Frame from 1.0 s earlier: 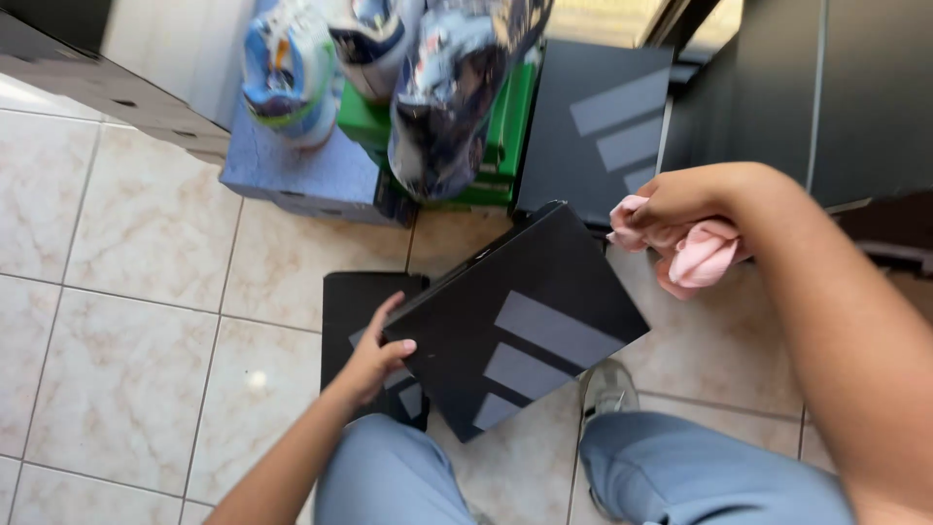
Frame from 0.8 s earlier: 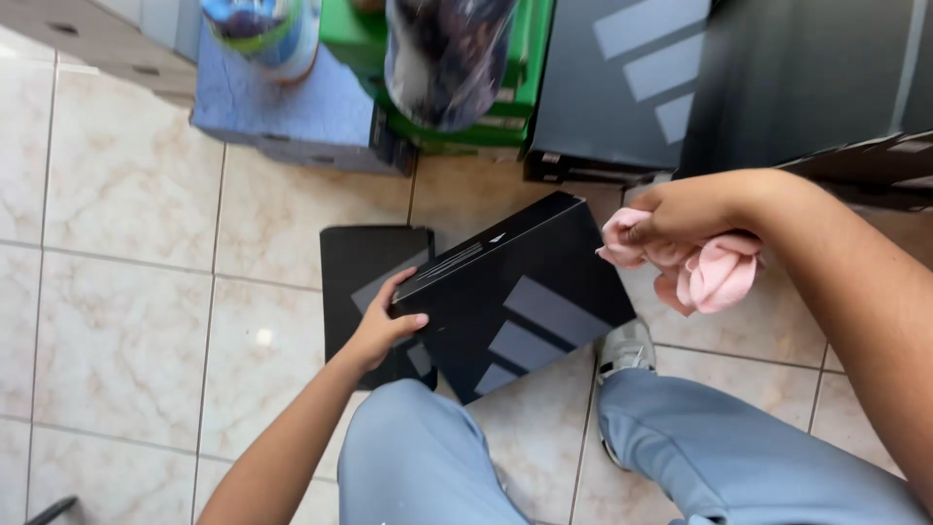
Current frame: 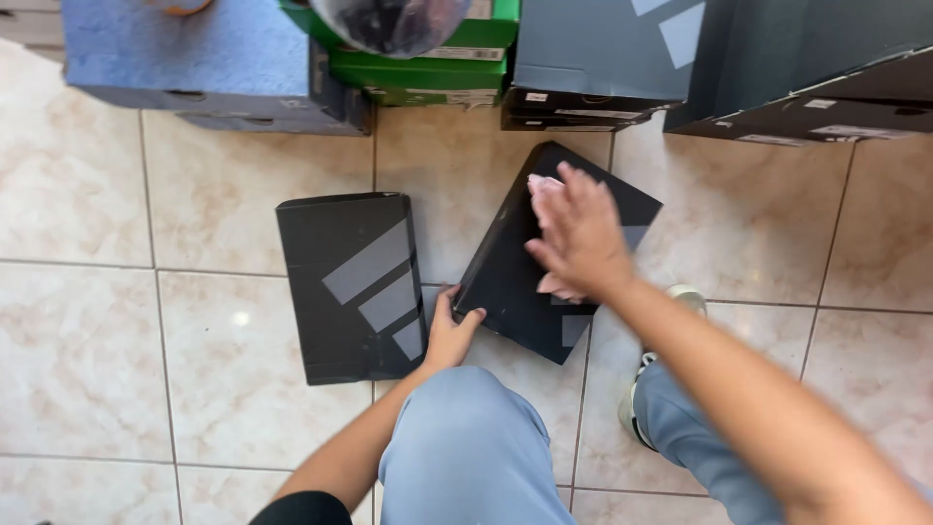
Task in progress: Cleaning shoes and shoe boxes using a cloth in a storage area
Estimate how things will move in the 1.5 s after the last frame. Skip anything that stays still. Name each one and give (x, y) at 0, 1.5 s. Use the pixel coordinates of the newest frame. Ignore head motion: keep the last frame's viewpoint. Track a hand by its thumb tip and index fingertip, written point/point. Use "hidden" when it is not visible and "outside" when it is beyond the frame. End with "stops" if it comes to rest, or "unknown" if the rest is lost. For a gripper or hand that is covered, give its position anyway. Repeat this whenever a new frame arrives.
black Adidas shoe box: (551, 255) (546, 281)
pink cloth: (561, 233) (596, 239)
left hand: (486, 304)/(459, 275) (487, 281)/(479, 263)
right hand: (528, 247)/(541, 192) (572, 182)/(576, 193)

